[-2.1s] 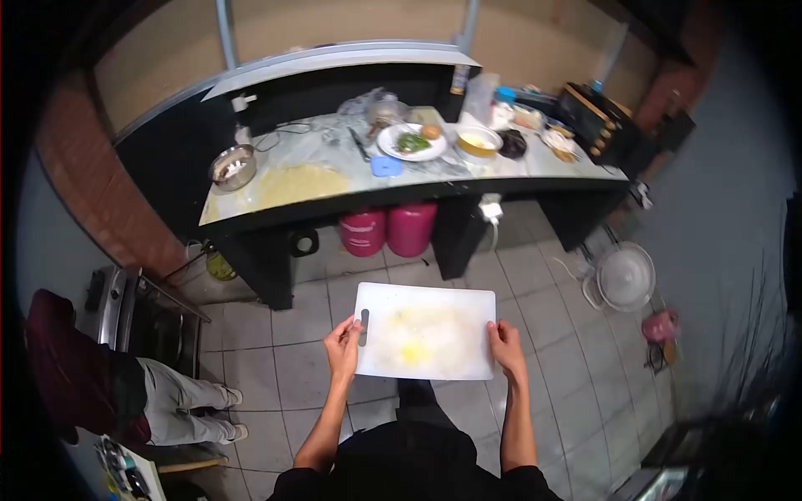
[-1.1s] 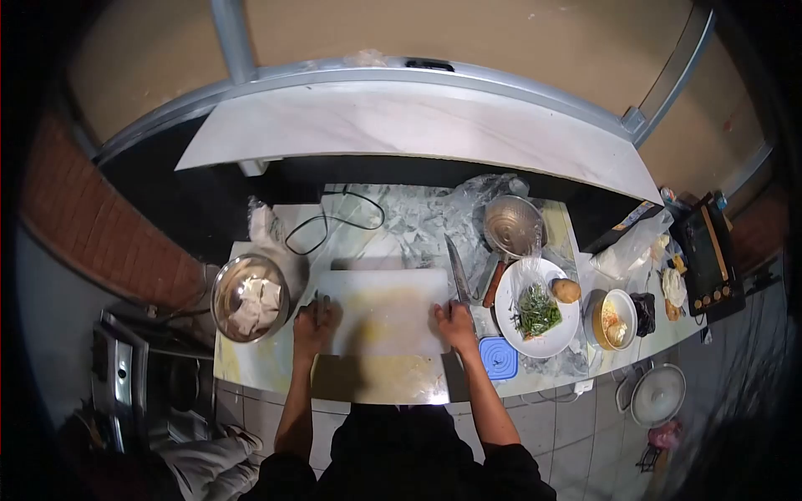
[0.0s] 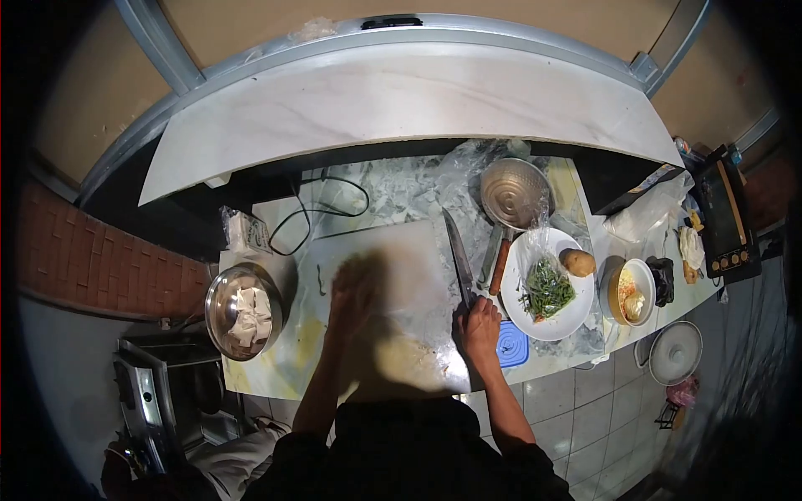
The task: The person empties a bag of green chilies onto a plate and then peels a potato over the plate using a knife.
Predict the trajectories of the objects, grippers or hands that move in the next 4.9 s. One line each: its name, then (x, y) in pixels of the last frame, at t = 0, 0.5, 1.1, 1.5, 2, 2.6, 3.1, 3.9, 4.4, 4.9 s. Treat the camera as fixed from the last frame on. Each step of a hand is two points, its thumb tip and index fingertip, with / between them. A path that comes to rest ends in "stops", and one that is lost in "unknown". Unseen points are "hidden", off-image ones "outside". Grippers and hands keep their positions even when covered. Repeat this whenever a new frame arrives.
steel kitchen knife: (461, 263) (420, 251) (420, 259) stops
clear plastic bag of green chilies: (546, 287) (546, 287) (546, 287) (546, 287) (546, 287) (559, 286) (558, 279) (581, 283) (586, 298) (572, 299)
left hand: (375, 292)/(371, 270) (380, 301)/(380, 283) (392, 301)/(392, 289) (467, 320)/(466, 309) (539, 288)/(521, 264) (557, 243)/(558, 257) (574, 224)/(575, 243) (567, 223)/(570, 239) (590, 235)/(589, 250) (598, 233)/(595, 250)
right hand: (470, 315)/(478, 305) (426, 309)/(436, 298) (465, 317)/(472, 315) (538, 324)/(538, 325) (573, 315)/(573, 315) (582, 310)/(582, 314) (580, 289)/(564, 299) (593, 317)/(609, 302) (607, 284)/(579, 281) (591, 289)/(562, 290)

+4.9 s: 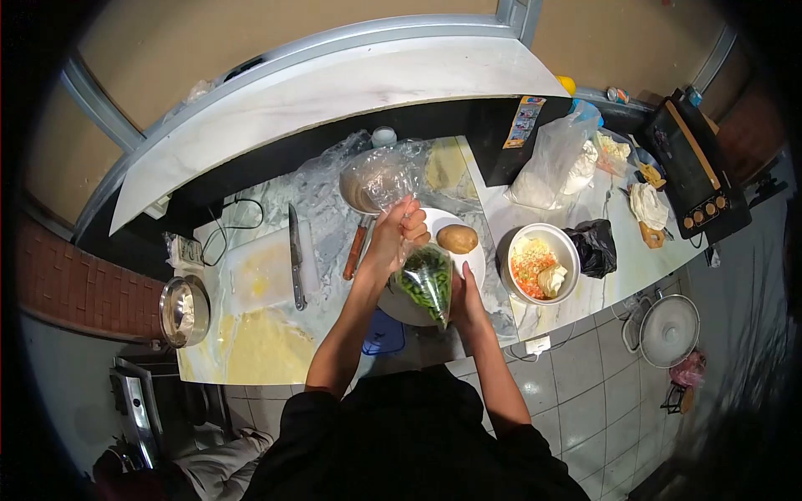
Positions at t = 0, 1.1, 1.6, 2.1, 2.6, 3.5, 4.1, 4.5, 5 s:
clear plastic bag of green chilies: (426, 276) (426, 267) (433, 272) (423, 273) (417, 266) (427, 271) (432, 281) (431, 287) (421, 297)
left hand: (408, 195)/(406, 214) (397, 208)/(422, 222) (406, 213)/(424, 229) (391, 211)/(409, 226) (381, 210)/(401, 223) (389, 221)/(417, 232) (412, 230)/(431, 241) (402, 229)/(418, 238) (396, 241)/(405, 248)
right hand: (466, 264)/(433, 270) (453, 278)/(451, 260) (447, 274)/(414, 286) (451, 268)/(426, 280) (480, 266)/(471, 262) (473, 267)/(456, 270) (457, 271)/(435, 270) (443, 291)/(438, 283) (418, 323)/(441, 290)

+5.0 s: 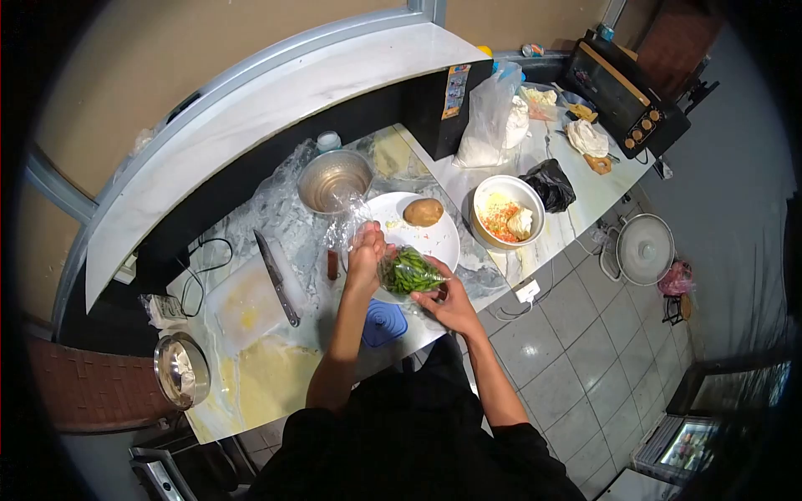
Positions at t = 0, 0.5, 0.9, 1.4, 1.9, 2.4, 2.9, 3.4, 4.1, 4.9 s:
clear plastic bag of green chilies: (409, 271) (421, 277) (429, 274) (441, 271) (453, 266) (470, 242) (448, 236) (430, 236) (492, 275) (467, 287)
left hand: (370, 225)/(381, 229) (422, 254)/(421, 244) (430, 249)/(429, 241) (434, 242)/(436, 238) (452, 260)/(450, 253) (437, 212)/(446, 210) (416, 226)/(420, 227) (432, 242)/(429, 235) (491, 268)/(495, 263) (469, 261)/(464, 256)
right hand: (415, 294)/(426, 258) (444, 258)/(408, 223) (456, 231)/(447, 224) (460, 236)/(445, 213) (475, 235)/(480, 229) (454, 230)/(437, 223) (427, 255)/(428, 263) (457, 250)/(452, 247) (498, 270)/(497, 255) (476, 250)/(446, 245)

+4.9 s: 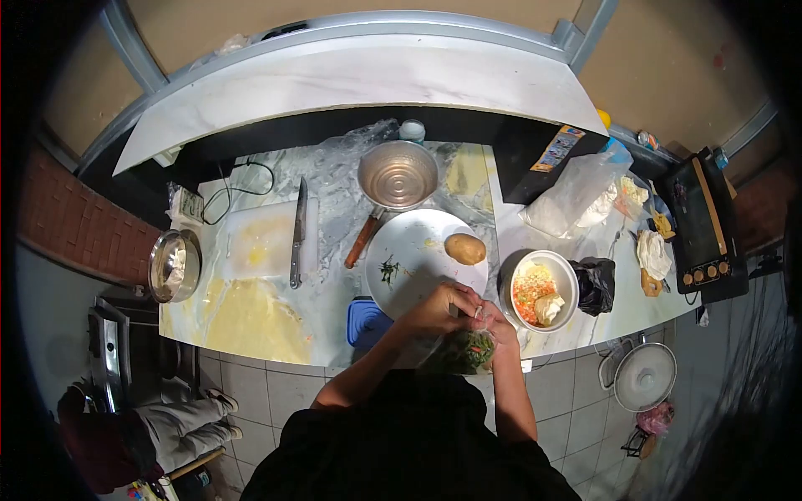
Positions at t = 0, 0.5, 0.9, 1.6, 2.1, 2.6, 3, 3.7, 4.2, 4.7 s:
clear plastic bag of green chilies: (464, 348) (437, 321) (448, 311) (448, 311) (460, 315) (466, 309) stops
left hand: (478, 327)/(476, 319) (472, 288)/(473, 284) (453, 278)/(453, 279) (459, 290)/(457, 283) (462, 295)/(460, 288) (464, 293)/(465, 284) (461, 287)/(458, 276) (466, 289)/(464, 273) (463, 284)/(462, 274) (457, 282)/(461, 277)
right hand: (491, 320)/(467, 297) (453, 308)/(456, 300) (462, 288)/(463, 277) (459, 294)/(460, 280) (465, 297)/(463, 282) (469, 288)/(468, 272) (467, 285)/(467, 276) (470, 282)/(470, 273) (470, 283)/(471, 275) (469, 276)/(469, 263)

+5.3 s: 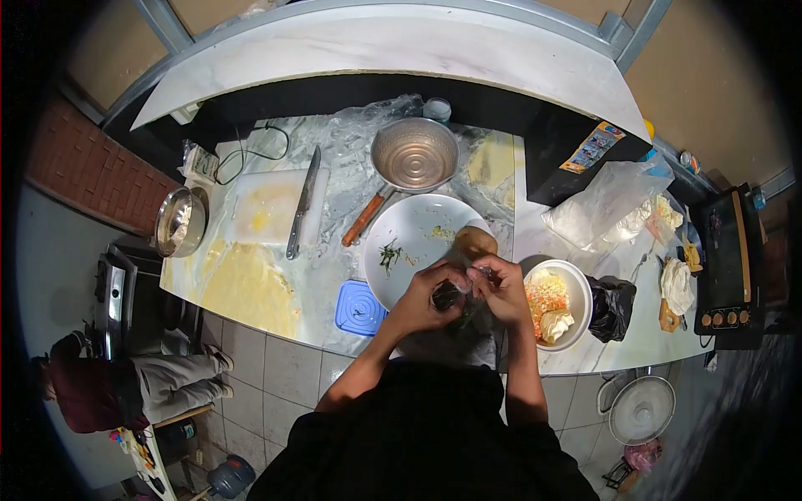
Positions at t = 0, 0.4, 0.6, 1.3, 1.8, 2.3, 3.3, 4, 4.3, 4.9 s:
clear plastic bag of green chilies: (457, 304) (464, 298) (467, 300) (463, 305) (464, 308) (467, 301) (461, 300) (457, 293) (458, 295) (473, 290)
left hand: (457, 294)/(464, 285) (462, 283)/(461, 271) (465, 288)/(466, 273) (458, 288)/(456, 272) (460, 285)/(460, 272) (464, 290)/(464, 271) (462, 296)/(462, 281) (463, 308)/(469, 286) (470, 297)/(477, 281) (489, 281)/(496, 271)
right hand: (469, 274)/(470, 272) (473, 268)/(474, 271) (467, 271)/(467, 273) (459, 277)/(463, 271) (468, 281)/(468, 278) (472, 278)/(468, 285) (467, 283)/(467, 291) (480, 276)/(476, 282) (493, 264)/(488, 273) (511, 253)/(505, 266)

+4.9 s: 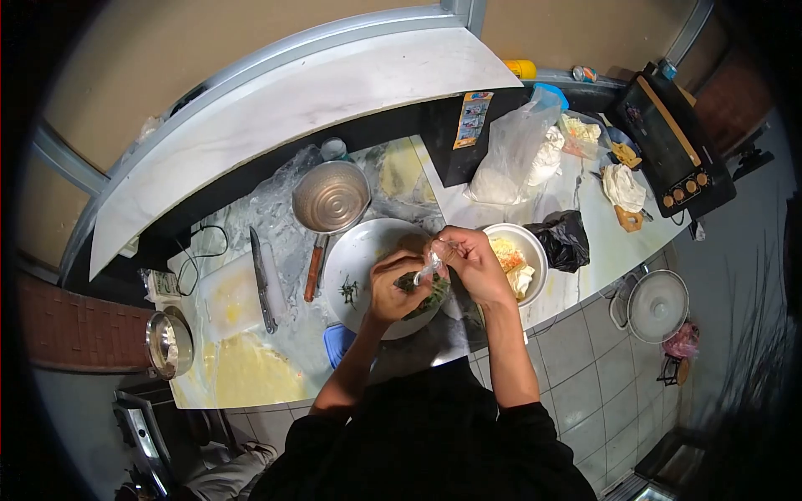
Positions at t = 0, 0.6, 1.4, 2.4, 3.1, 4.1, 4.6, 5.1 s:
steel kitchen knife: (261, 281) (261, 281) (261, 281) (257, 281) (291, 282) (266, 278) (274, 263) (340, 234)
clear plastic bag of green chilies: (424, 289) (463, 219) (438, 212) stops
brown potato: (415, 245) (415, 245) (410, 246) (241, 319) (242, 293) (245, 292) (254, 298) (265, 307)
left hand: (427, 277)/(428, 267) (409, 260)/(405, 238) (367, 305)/(363, 300) (225, 307)/(240, 300) (225, 282)/(247, 278) (234, 280)/(246, 275) (241, 290)/(252, 284) (254, 298)/(264, 292)
right hand: (430, 248)/(431, 260) (468, 183)/(466, 193) (412, 263)/(411, 233) (237, 319)/(244, 302) (271, 300)/(278, 303) (247, 297)/(256, 302) (255, 285)/(264, 290) (312, 263)/(320, 251)

